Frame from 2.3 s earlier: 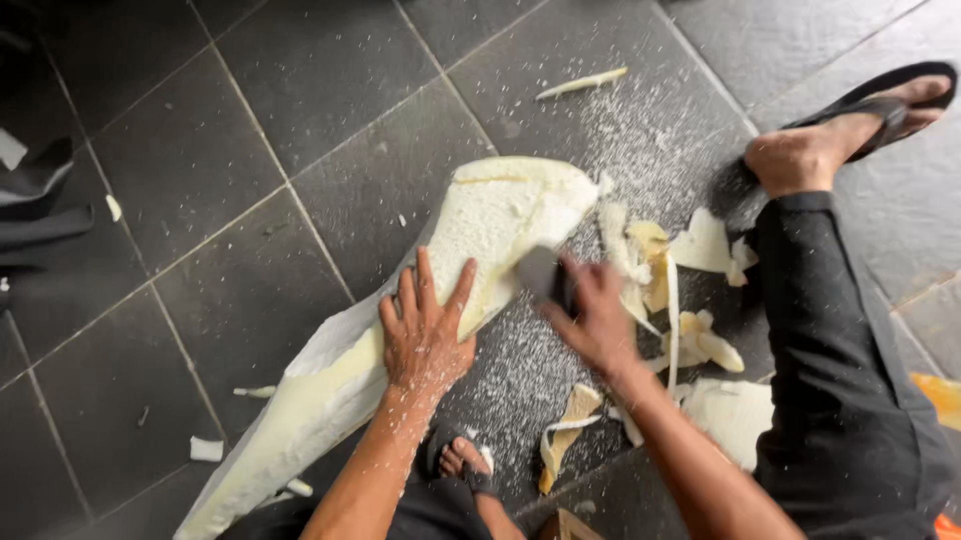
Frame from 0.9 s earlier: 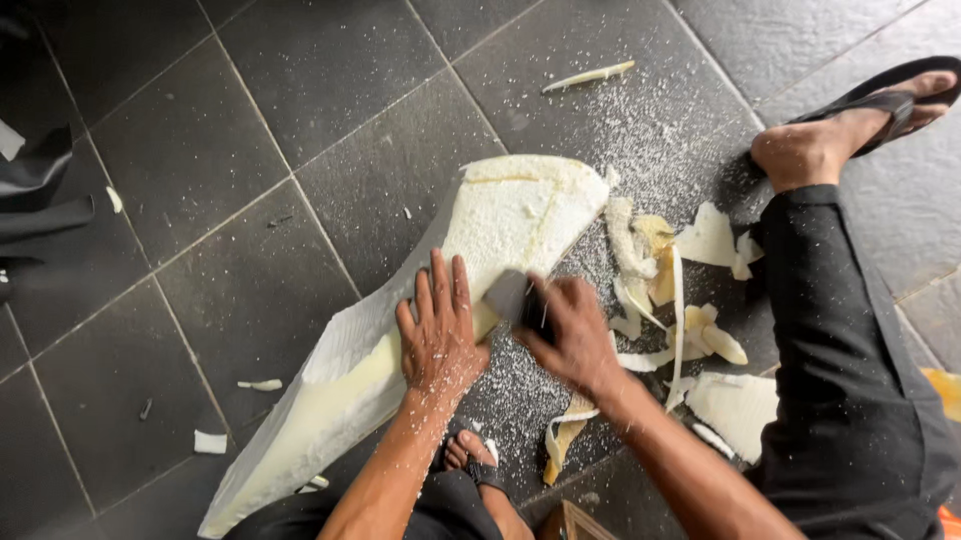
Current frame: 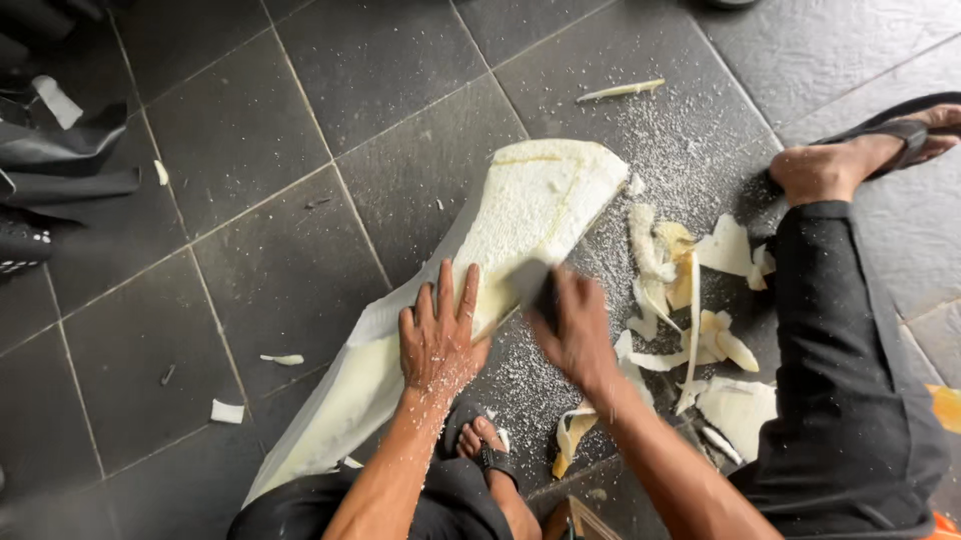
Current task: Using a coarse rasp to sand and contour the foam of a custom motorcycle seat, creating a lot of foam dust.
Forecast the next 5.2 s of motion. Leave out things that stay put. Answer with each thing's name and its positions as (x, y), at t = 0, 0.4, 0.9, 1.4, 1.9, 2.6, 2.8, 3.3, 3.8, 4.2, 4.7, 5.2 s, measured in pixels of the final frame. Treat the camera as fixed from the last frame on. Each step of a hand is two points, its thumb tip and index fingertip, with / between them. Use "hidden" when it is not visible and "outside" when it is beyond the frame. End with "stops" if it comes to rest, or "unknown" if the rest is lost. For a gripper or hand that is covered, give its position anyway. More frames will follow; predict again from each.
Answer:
white foam motorcycle seat: (428, 312) (438, 305) (445, 308) (439, 305) (436, 308) (441, 292) (443, 285) (453, 276) (468, 303) (498, 318) (487, 262) (508, 237)
dark hand rasp: (535, 288) (520, 305) (623, 174) (530, 275) (593, 199) (609, 206) (662, 172) (619, 202) (623, 246) (623, 315) (587, 281) (584, 268)
left hand: (483, 340)/(478, 275) (489, 330)/(477, 264) (490, 343)/(492, 284) (497, 342)/(471, 278) (491, 337)/(471, 275) (474, 344)/(468, 272) (478, 333)/(471, 266) (476, 328)/(466, 261) (511, 347)/(522, 286) (559, 383)/(575, 344) (499, 262)/(481, 228) (455, 244)/(448, 230)
right hand: (525, 320)/(544, 274) (511, 348)/(534, 293) (604, 209)/(635, 174) (533, 316)/(541, 257) (577, 234)/(602, 190) (599, 215)/(612, 240) (665, 208)/(670, 167) (633, 197)/(631, 201) (594, 276)/(628, 235) (610, 312)/(628, 319) (588, 283)/(598, 286) (579, 269)/(598, 261)

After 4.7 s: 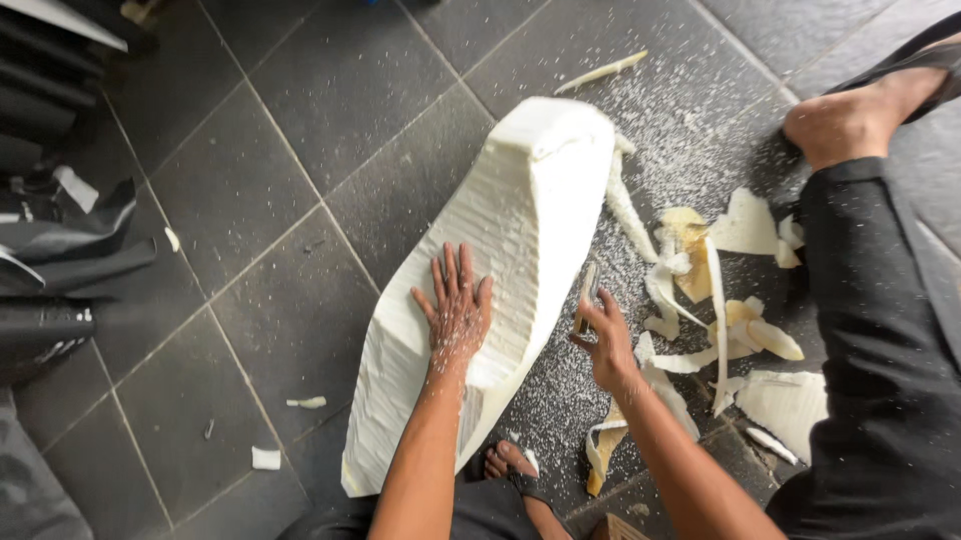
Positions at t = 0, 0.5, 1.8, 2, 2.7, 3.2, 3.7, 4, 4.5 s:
white foam motorcycle seat: (478, 293) (498, 259) (493, 231) (494, 230) (490, 214) (486, 211) (484, 209) (482, 209) (476, 217)
dark hand rasp: (586, 297) (580, 284) (591, 75) (584, 181) (595, 145) (583, 245) (582, 192) (581, 167) (560, 316)
left hand: (490, 291)/(466, 257) (443, 277)/(436, 262) (551, 224)/(530, 187) (546, 226)/(525, 189) (541, 180)/(517, 147) (540, 180)/(519, 143) (540, 189)/(527, 145) (539, 190)/(524, 149) (534, 191)/(517, 149)
right hand: (584, 304)/(602, 297) (572, 290)/(596, 272) (579, 89)/(615, 35) (579, 199)/(589, 155) (585, 160)/(607, 119) (567, 271)/(589, 241) (572, 213)/(590, 178) (567, 208)/(590, 170) (547, 307)/(575, 277)

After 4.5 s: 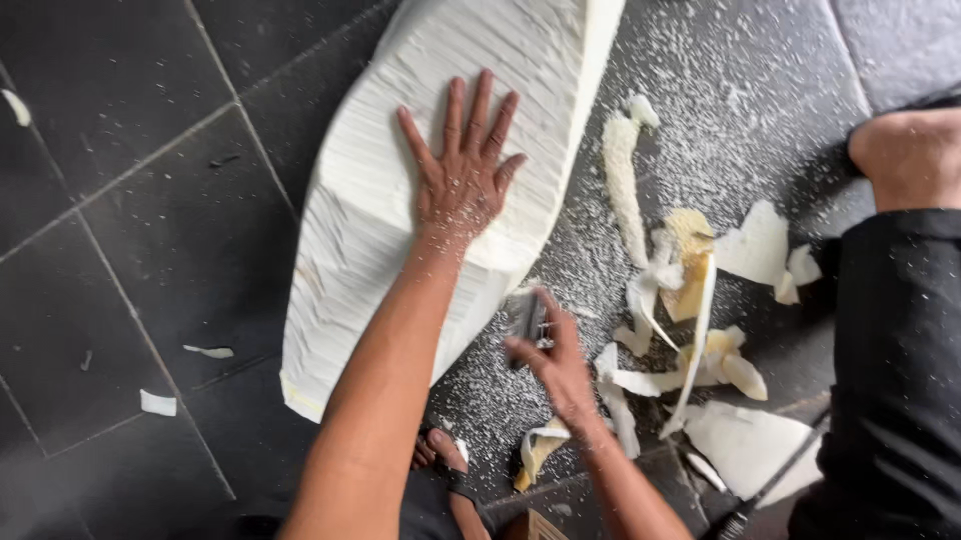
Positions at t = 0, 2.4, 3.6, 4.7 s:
white foam motorcycle seat: (443, 180) (443, 192) (459, 151) (475, 139)
dark hand rasp: (527, 324) (486, 386) (526, 287) (562, 244)
left hand: (528, 159)/(517, 93) (533, 139)/(520, 80) (532, 135)/(524, 72) (531, 143)/(526, 80)
right hand: (515, 316)/(554, 273) (504, 321)/(537, 285) (501, 323)/(531, 279) (544, 267)/(557, 232)

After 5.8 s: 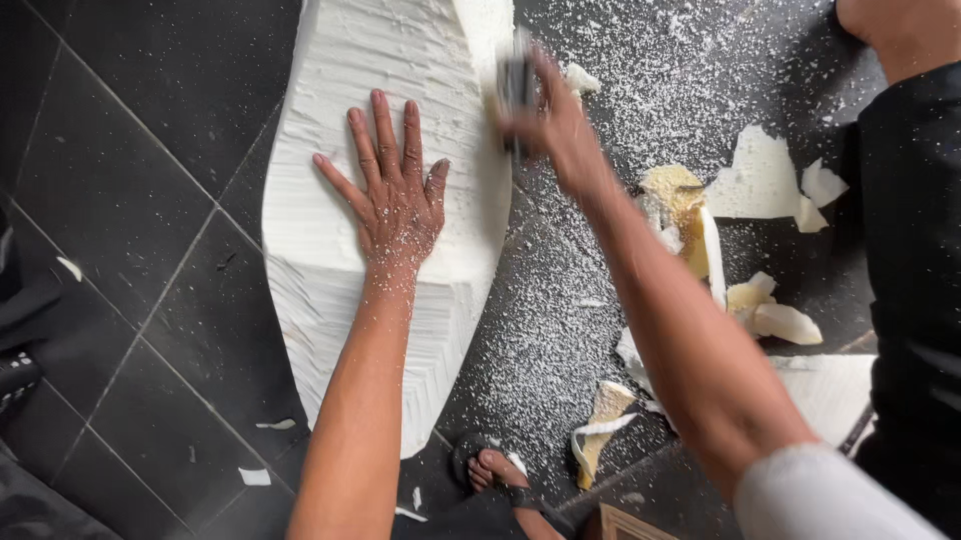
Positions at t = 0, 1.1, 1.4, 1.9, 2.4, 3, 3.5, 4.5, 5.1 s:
white foam motorcycle seat: (390, 195) (389, 190) (389, 195) (390, 185) (404, 239) (393, 223) (393, 233) (383, 236) (376, 233)
dark hand rasp: (517, 93) (515, 58) (519, 72) (522, 218) (523, 237) (517, 259) (523, 117) (507, 245) (517, 251)
left hand: (449, 166)/(412, 112) (446, 168)/(415, 111) (448, 171)/(411, 119) (446, 176)/(413, 115) (455, 247)/(424, 199) (439, 230)/(408, 177) (447, 227)/(414, 174) (444, 223)/(405, 174) (443, 217)/(405, 169)
right hand: (495, 107)/(527, 51) (518, 202)/(542, 162) (499, 90)/(521, 28) (488, 247)/(518, 181) (478, 140)/(511, 82) (478, 285)/(502, 228) (496, 139)/(521, 79) (487, 280)/(508, 224) (487, 313)/(503, 273)

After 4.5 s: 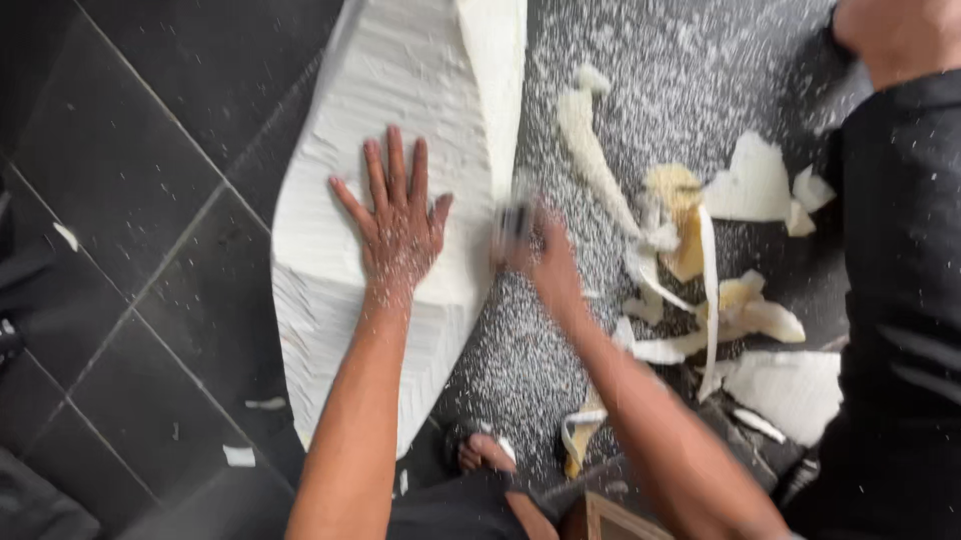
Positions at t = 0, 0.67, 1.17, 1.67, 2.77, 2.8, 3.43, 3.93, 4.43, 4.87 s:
white foam motorcycle seat: (398, 210) (392, 206) (403, 207) (378, 275) (331, 273) (328, 268) (311, 286) (311, 280) (312, 277) (313, 271)
dark hand rasp: (517, 228) (525, 237) (538, 330) (473, 384) (430, 344) (429, 357) (441, 392) (373, 277) (401, 387) (434, 404)
left hand: (458, 203)/(425, 151) (458, 196)/(425, 146) (295, 209)/(272, 168) (331, 378)/(297, 361) (347, 304)/(305, 283) (349, 303)/(307, 282) (331, 309)/(294, 285) (335, 291)/(297, 266) stops
right hand: (497, 258)/(518, 210) (493, 294)/(509, 259) (511, 346)/(554, 295) (449, 415)/(492, 348) (419, 341)/(413, 289) (421, 362)/(414, 304) (445, 428)/(430, 372) (369, 289)/(373, 248) (401, 395)/(394, 397) (438, 415)/(436, 358)

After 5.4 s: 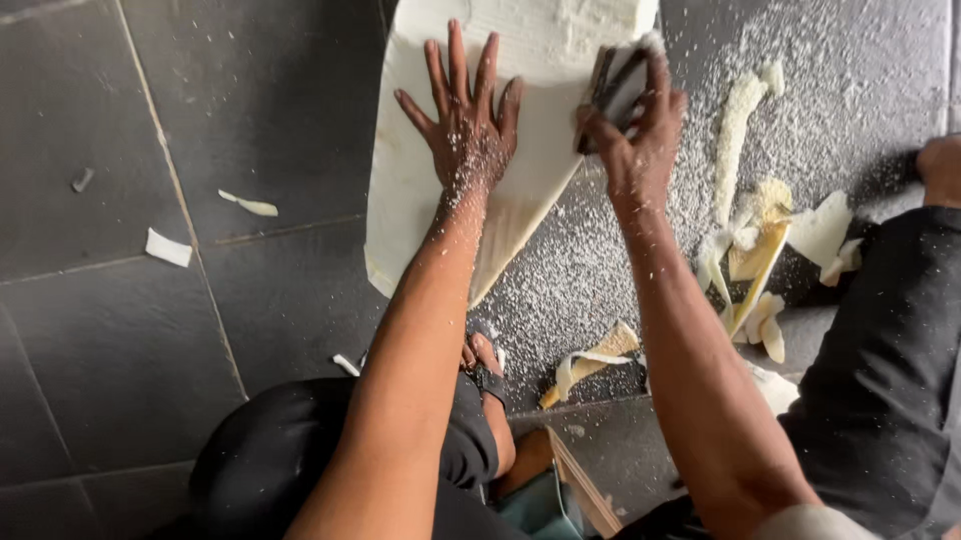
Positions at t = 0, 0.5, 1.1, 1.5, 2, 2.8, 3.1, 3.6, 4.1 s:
white foam motorcycle seat: (503, 75) (510, 47) (500, 66) (517, 69) (520, 60) (534, 37) (527, 52) (538, 54) (517, 62)
dark hand rasp: (616, 93) (512, 287) (592, 133) (564, 204) (660, 44) (618, 113) (648, 67) (557, 250) (623, 99)
left hand: (520, 80)/(493, 31) (519, 79)/(495, 27) (518, 112)/(495, 64) (516, 118)/(497, 67) (519, 111)/(501, 60) (535, 66)/(513, 12) (536, 65)/(515, 13) (540, 76)/(518, 23) (534, 63)/(509, 12)
right hand: (624, 125)/(610, 95) (550, 276)/(522, 266) (561, 195)/(603, 131) (557, 183)/(567, 136) (607, 116)/(647, 46) (595, 140)/(638, 85) (621, 121)/(660, 77) (547, 254)/(558, 224) (594, 157)/(633, 118)

